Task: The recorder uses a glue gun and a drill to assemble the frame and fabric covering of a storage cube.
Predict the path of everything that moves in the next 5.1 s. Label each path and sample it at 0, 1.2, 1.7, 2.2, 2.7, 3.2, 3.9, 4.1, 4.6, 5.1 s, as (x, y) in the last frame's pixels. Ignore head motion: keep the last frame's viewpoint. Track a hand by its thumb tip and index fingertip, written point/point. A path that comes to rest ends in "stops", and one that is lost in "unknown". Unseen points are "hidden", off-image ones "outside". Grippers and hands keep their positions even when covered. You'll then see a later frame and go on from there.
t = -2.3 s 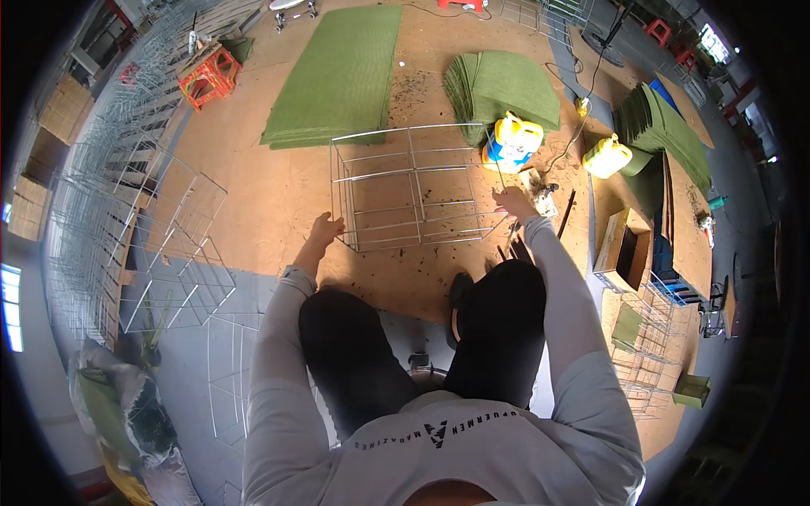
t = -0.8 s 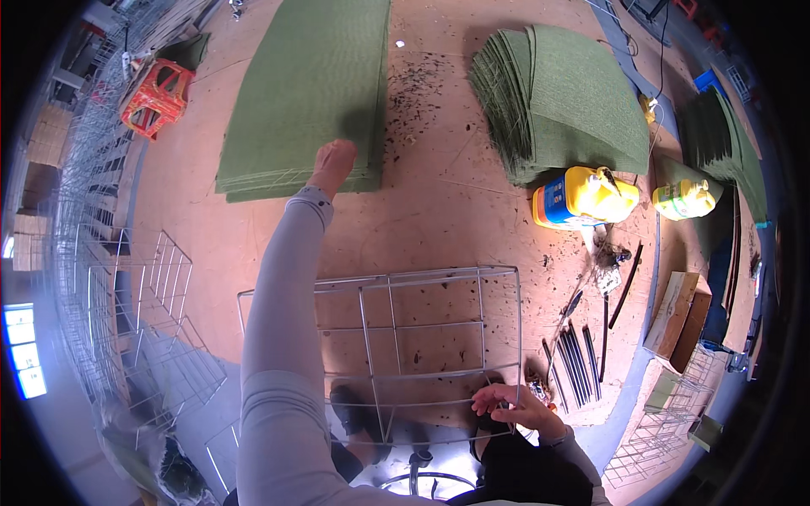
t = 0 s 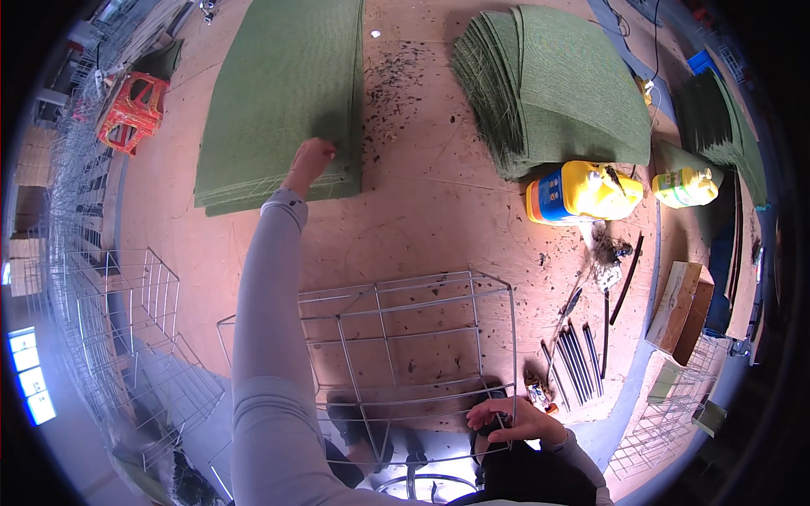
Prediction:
metal wire cube frame: (380, 367) (383, 375) (382, 364) (381, 365) (378, 378) (374, 394) (382, 439) stops
green fabric sheet: (286, 91) (286, 91) (286, 91) (291, 98) (292, 97) (268, 29) outside (197, 497) outside (303, 458)
left hand: (332, 161)/(333, 149) (318, 163)/(315, 152) (338, 170)/(339, 151) (338, 165)/(334, 157) (326, 149)/(325, 148) (195, 68)/(197, 68) (261, 377)/(252, 380) (280, 374)/(269, 366) (372, 423)/(361, 413) (271, 379)/(277, 358)

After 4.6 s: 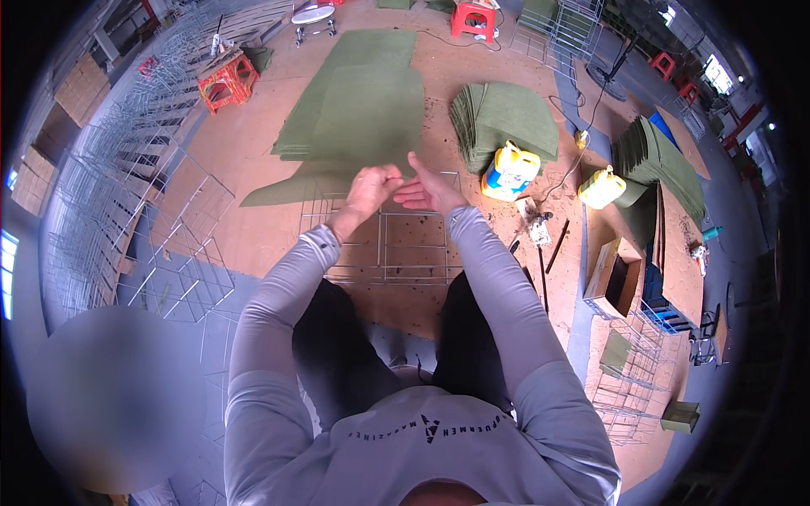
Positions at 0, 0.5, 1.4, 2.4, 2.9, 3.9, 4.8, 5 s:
green fabric sheet: (361, 137) (385, 142) (387, 167) (394, 168) (401, 160) (385, 164) (372, 163) (378, 164)
orange glue gun: (493, 320) (493, 320) (493, 320) (493, 320) (493, 320) (560, 265) (463, 151) (495, 128)
left hand: (398, 181)/(394, 177) (330, 202)/(338, 192) (301, 241)/(301, 243) (319, 241)/(317, 241) (302, 250)/(301, 249) (310, 245)/(303, 245) (315, 254)/(316, 260) (324, 255)/(323, 261)
right hand: (409, 165)/(407, 179) (464, 175)/(466, 177) (464, 238)/(469, 237) (541, 247)/(541, 253) (506, 338)/(501, 347) (553, 274)/(550, 261) (463, 166)/(457, 161) (486, 150)/(485, 144)

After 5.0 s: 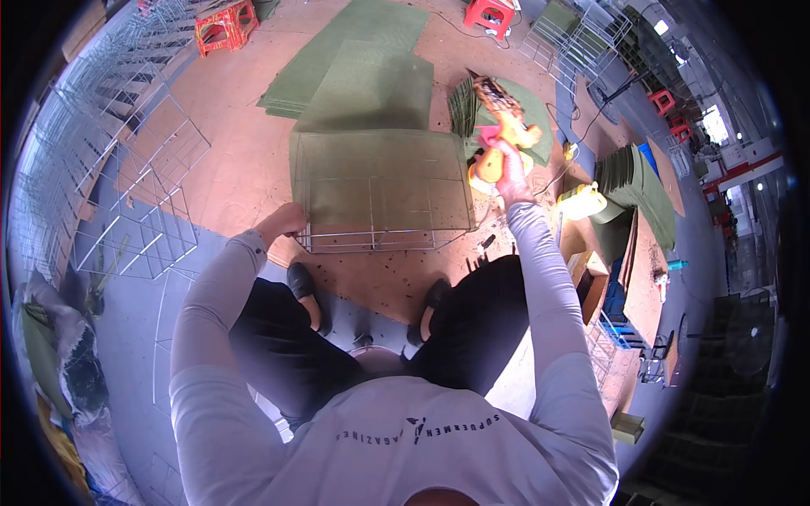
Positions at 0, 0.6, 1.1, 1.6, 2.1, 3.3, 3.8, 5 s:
green fabric sheet: (376, 135) (370, 135) (368, 129) (370, 126) (360, 128) (388, 121) (362, 125) (357, 120)
orange glue gun: (505, 124) (488, 177) (548, 181) (424, 260) (373, 267) (385, 265) (352, 263) (359, 260)
left hand: (299, 223)/(297, 229) (296, 222)/(294, 228) (293, 193)/(294, 187) (302, 176)/(301, 173) (311, 188)/(321, 177) (308, 182)/(311, 180) (315, 183)/(322, 177) (327, 180)/(332, 176)
right hand: (490, 144)/(489, 137) (476, 186)/(478, 183) (521, 194)/(531, 182) (422, 270)/(417, 264) (362, 281)/(358, 274) (370, 273)/(366, 279) (342, 271)/(339, 272) (347, 269)/(346, 272)

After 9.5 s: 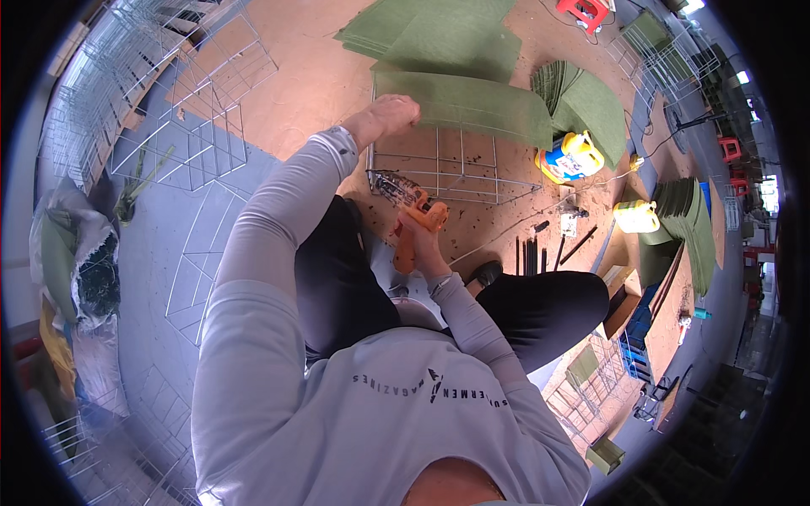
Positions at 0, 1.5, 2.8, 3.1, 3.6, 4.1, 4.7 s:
orange glue gun: (413, 207) (443, 215) (453, 217) (460, 219) (468, 223) stops
right hand: (402, 214)/(402, 216) (432, 219)/(429, 223) (441, 220)/(438, 223) (448, 221)/(445, 224) (457, 223)/(453, 226) (468, 223)/(464, 227) (465, 225)/(460, 228)

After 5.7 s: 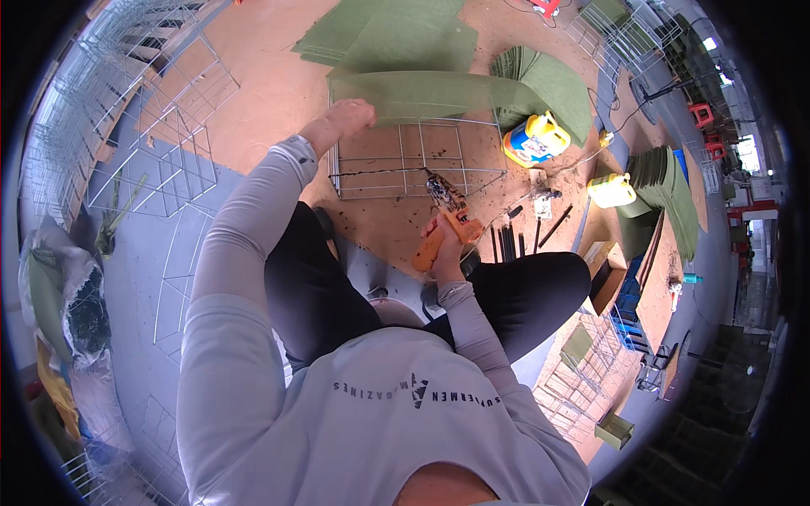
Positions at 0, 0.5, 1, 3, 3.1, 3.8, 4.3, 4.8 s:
orange glue gun: (451, 218) (459, 220) (463, 220) (471, 221) (471, 221) (479, 221) stops
right hand: (440, 216)/(436, 220) (450, 216)/(445, 221) (454, 217)/(451, 221) (465, 215)/(460, 219) (464, 213)/(458, 218) (472, 214)/(466, 218) (474, 215)/(469, 219) (478, 214)/(473, 218)

